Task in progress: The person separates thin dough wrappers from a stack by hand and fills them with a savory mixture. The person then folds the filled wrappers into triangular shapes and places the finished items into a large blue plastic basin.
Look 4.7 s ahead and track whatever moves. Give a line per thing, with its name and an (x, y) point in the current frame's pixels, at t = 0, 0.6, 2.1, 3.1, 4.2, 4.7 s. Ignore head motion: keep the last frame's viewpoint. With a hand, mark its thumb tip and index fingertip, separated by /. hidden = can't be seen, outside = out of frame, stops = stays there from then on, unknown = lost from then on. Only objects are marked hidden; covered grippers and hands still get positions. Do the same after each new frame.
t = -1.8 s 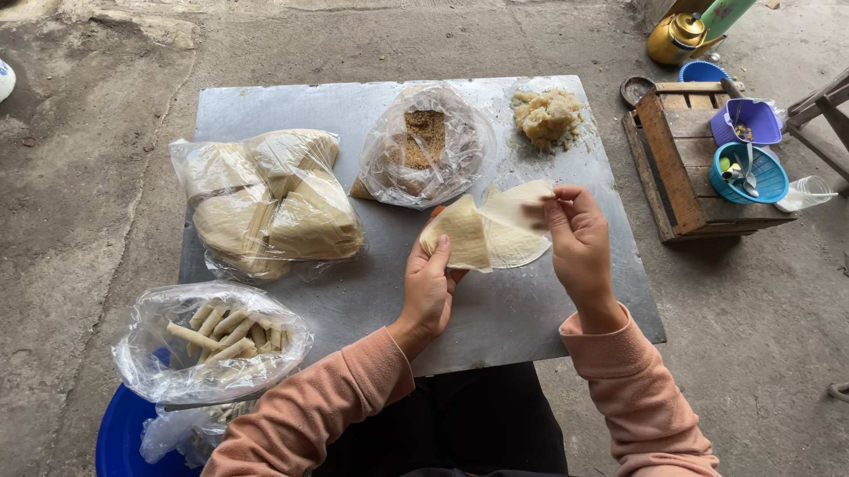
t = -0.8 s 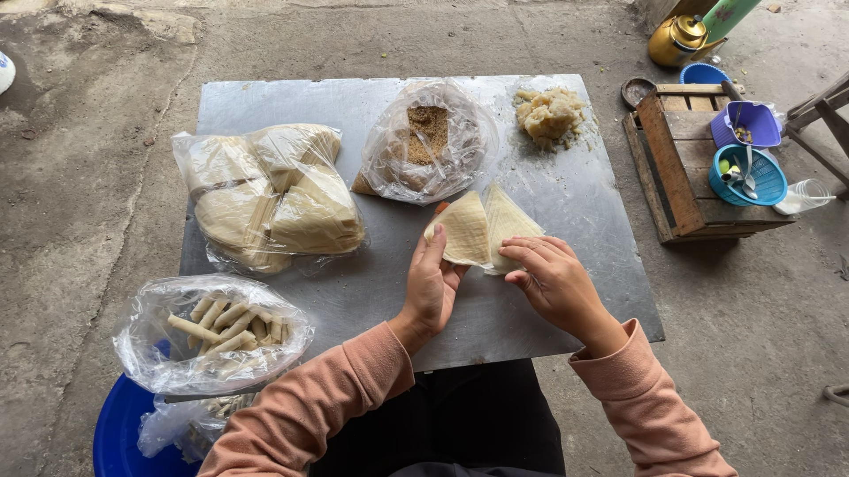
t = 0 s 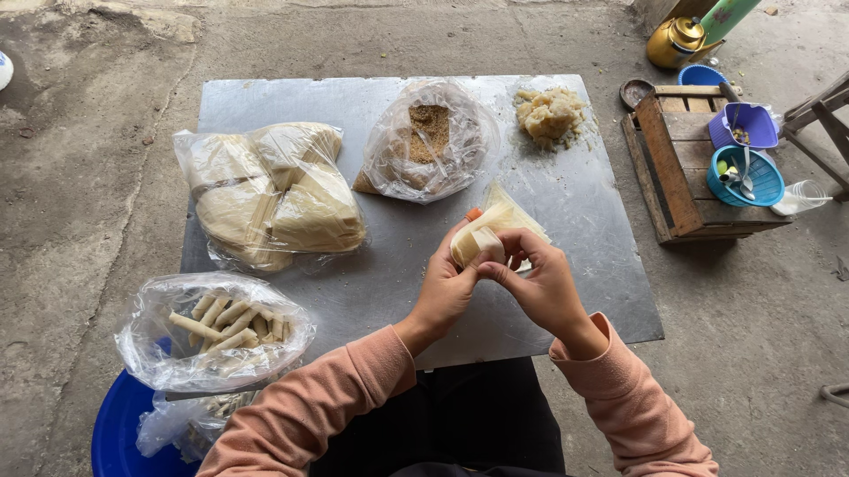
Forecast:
stack of triangular dough wrappers: (478, 242) (458, 230) (491, 234) (454, 226) (477, 231) (493, 241)
thin triangular dough wrapper: (488, 242) (509, 235) hidden hidden hidden hidden
thin triangular dough wrapper: hidden hidden hidden (548, 195) (520, 247) hidden
left hand: (486, 252)/(480, 211) (451, 233)/(448, 205) (441, 231)/(492, 223) (441, 227)/(443, 202) (474, 263)/(463, 207) (489, 257)/(487, 216)
right hand: (486, 264)/(490, 249) (535, 231)/(523, 221) (486, 273)/(488, 263) (552, 204)/(545, 194) (533, 269)/(524, 244) (503, 259)/(503, 250)

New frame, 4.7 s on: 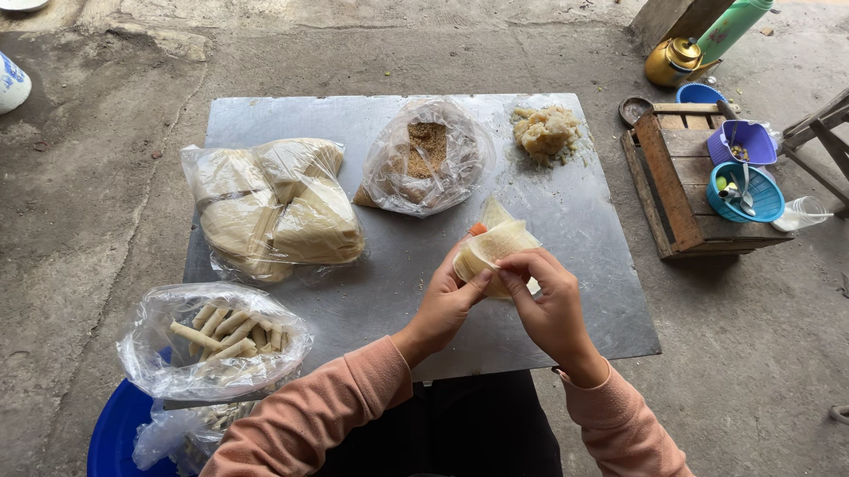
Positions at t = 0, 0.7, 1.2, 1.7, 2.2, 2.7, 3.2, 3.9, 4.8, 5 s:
stack of triangular dough wrappers: (491, 253) (454, 238) (458, 239) (492, 251) (494, 256) (447, 239) (450, 238) (502, 272) (496, 262) (498, 263)
left hand: (487, 269)/(485, 228) (453, 247)/(438, 213) (457, 249)/(442, 212) (472, 262)/(474, 223) (488, 271)/(488, 229) (438, 241)/(435, 215) (439, 241)/(435, 214) (486, 272)/(487, 244) (488, 282)/(492, 240) (492, 283)/(494, 240)
right hand: (501, 271)/(500, 262) (548, 255)/(539, 237) (526, 283)/(514, 267) (502, 286)/(509, 266) (499, 271)/(496, 258) (551, 252)/(539, 241) (541, 298)/(521, 285) (549, 285)/(529, 287) (496, 295)/(502, 272) (495, 291)/(503, 269)

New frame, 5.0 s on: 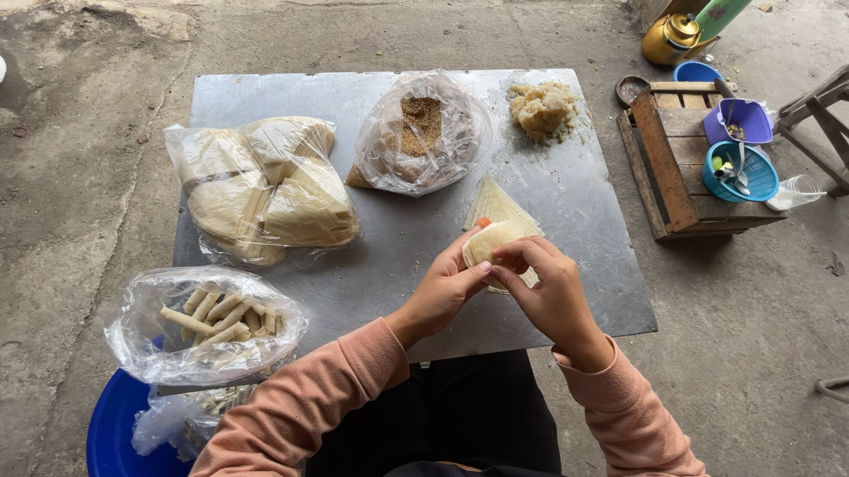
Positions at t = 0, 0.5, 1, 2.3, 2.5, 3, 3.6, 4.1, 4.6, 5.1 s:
stack of triangular dough wrappers: (494, 245) (494, 245) (487, 255) (462, 229) (462, 228) (466, 229) (469, 233) (486, 238) (496, 248) (497, 244)
thin triangular dough wrapper: hidden hidden (508, 243) (520, 261) (518, 261) (520, 260) (521, 262) (516, 277) hidden hidden
left hand: (487, 265)/(489, 222) (488, 265)/(491, 224) (494, 263)/(494, 224) (453, 227)/(447, 199) (455, 227)/(447, 198) (459, 231)/(451, 199) (462, 235)/(453, 202) (456, 232)/(465, 208) (481, 277)/(479, 219) (490, 272)/(477, 213)
right hand: (491, 273)/(499, 251) (488, 280)/(502, 256) (505, 271)/(504, 258) (550, 274)/(529, 254) (547, 283)/(524, 263) (535, 289)/(516, 271) (533, 294)/(518, 275) (511, 293)/(516, 270) (489, 282)/(496, 260) (489, 280)/(496, 265)

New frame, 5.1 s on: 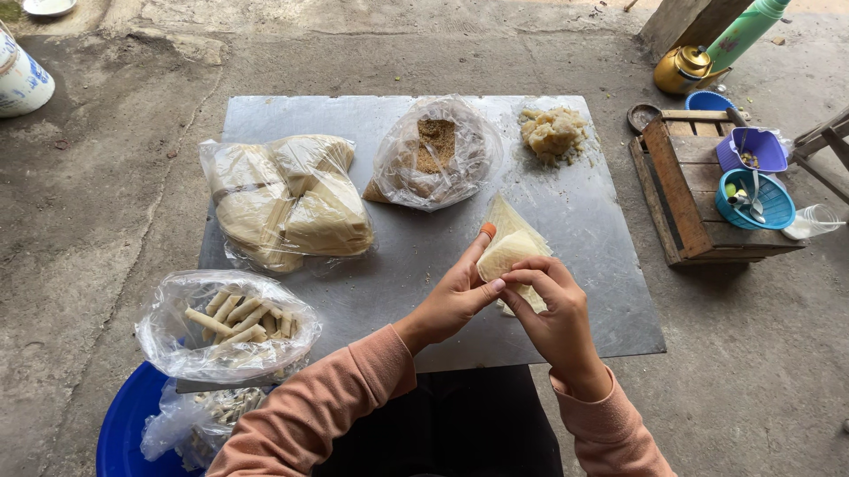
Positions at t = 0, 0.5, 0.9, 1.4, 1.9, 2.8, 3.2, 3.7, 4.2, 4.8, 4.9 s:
stack of triangular dough wrappers: (508, 256) (509, 260) (509, 253) (506, 256) (503, 256) (498, 270) (503, 274) (510, 301) (473, 246) stops
thin triangular dough wrapper: hidden hidden hidden hidden hidden (515, 265) (543, 249) (533, 278) (528, 289) stops
left hand: (501, 283)/(490, 227) (487, 283)/(495, 232) (491, 281)/(493, 226) (491, 287)/(489, 224) (500, 274)/(490, 225) (491, 270)/(489, 226) (487, 275)/(498, 231) (497, 295)/(520, 249) (462, 237)/(461, 209) (463, 237)/(461, 208) (471, 241)/(467, 206)
right hand: (500, 290)/(507, 275) (499, 286)/(509, 273) (500, 286)/(506, 272) (506, 279)/(507, 275) (502, 289)/(509, 271) (533, 273)/(524, 268) (568, 260)/(550, 247) (544, 272)/(533, 268) (554, 284)/(534, 276) (541, 308)/(521, 305) (537, 311)/(521, 305)

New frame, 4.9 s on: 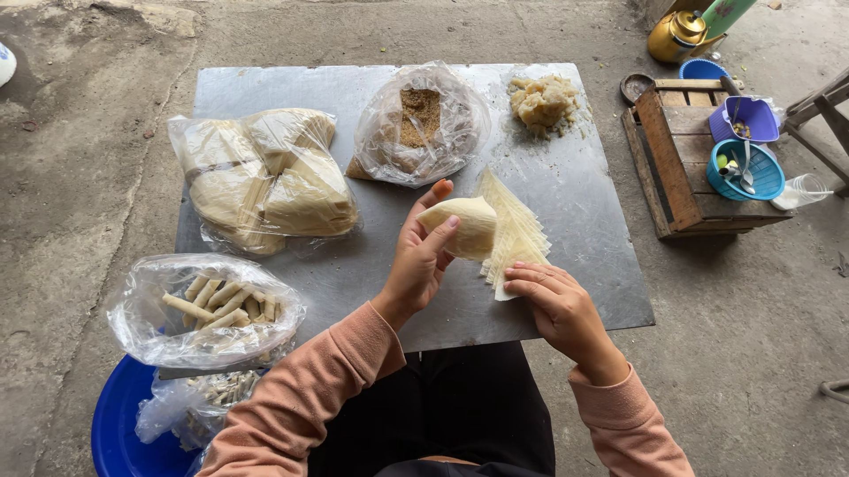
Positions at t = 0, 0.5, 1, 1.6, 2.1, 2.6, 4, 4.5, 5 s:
stack of triangular dough wrappers: (463, 225) (326, 180) (291, 187) stops
left hand: (456, 220)/(451, 185) (308, 162)/(289, 121) (392, 194)/(357, 153) (515, 260)/(474, 203) (507, 253)/(473, 204) stops
right hand: (523, 291)/(508, 285) (565, 241)/(553, 227) (569, 146)/(540, 130) (557, 223)/(530, 217) (563, 232)/(524, 225) (563, 145)/(530, 126) (579, 235)/(511, 241) (548, 199)/(498, 207) (539, 149)/(482, 151)

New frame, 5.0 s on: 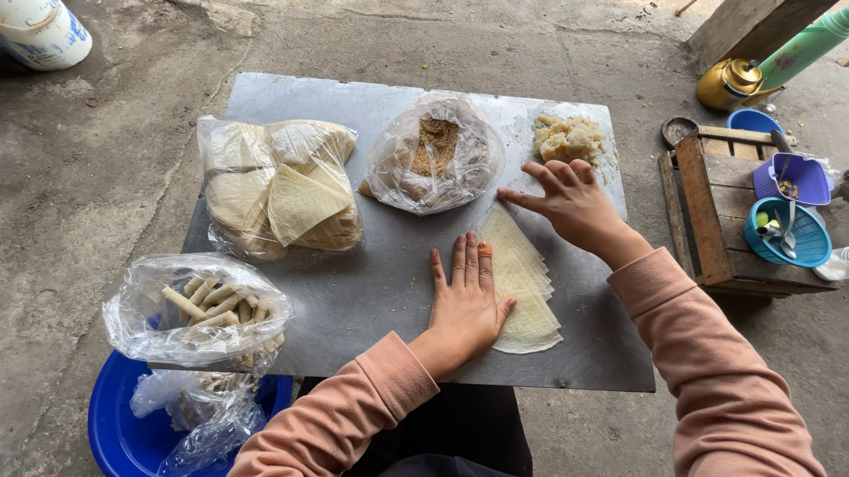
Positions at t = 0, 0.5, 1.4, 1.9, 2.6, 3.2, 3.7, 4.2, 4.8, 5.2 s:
small clear plastic spoon: hidden hidden hidden hidden (440, 174) (433, 164) (436, 155) (470, 151) (532, 227) (553, 338)
left hand: (513, 297)/(483, 245) (512, 298)/(482, 246) (512, 297)/(481, 244) (509, 291)/(474, 236) (515, 355)/(500, 329) (508, 349)/(503, 337) (506, 349)/(493, 303) (500, 351)/(493, 308) stops
right hand: (557, 197)/(497, 192) (551, 217)/(491, 211) (573, 296)/(518, 284) (525, 265)/(530, 227) (427, 204)/(444, 180) (426, 179)/(424, 170) (449, 149)/(448, 149) (516, 139)/(498, 142) (601, 230)/(583, 228) (612, 339)/(593, 335)

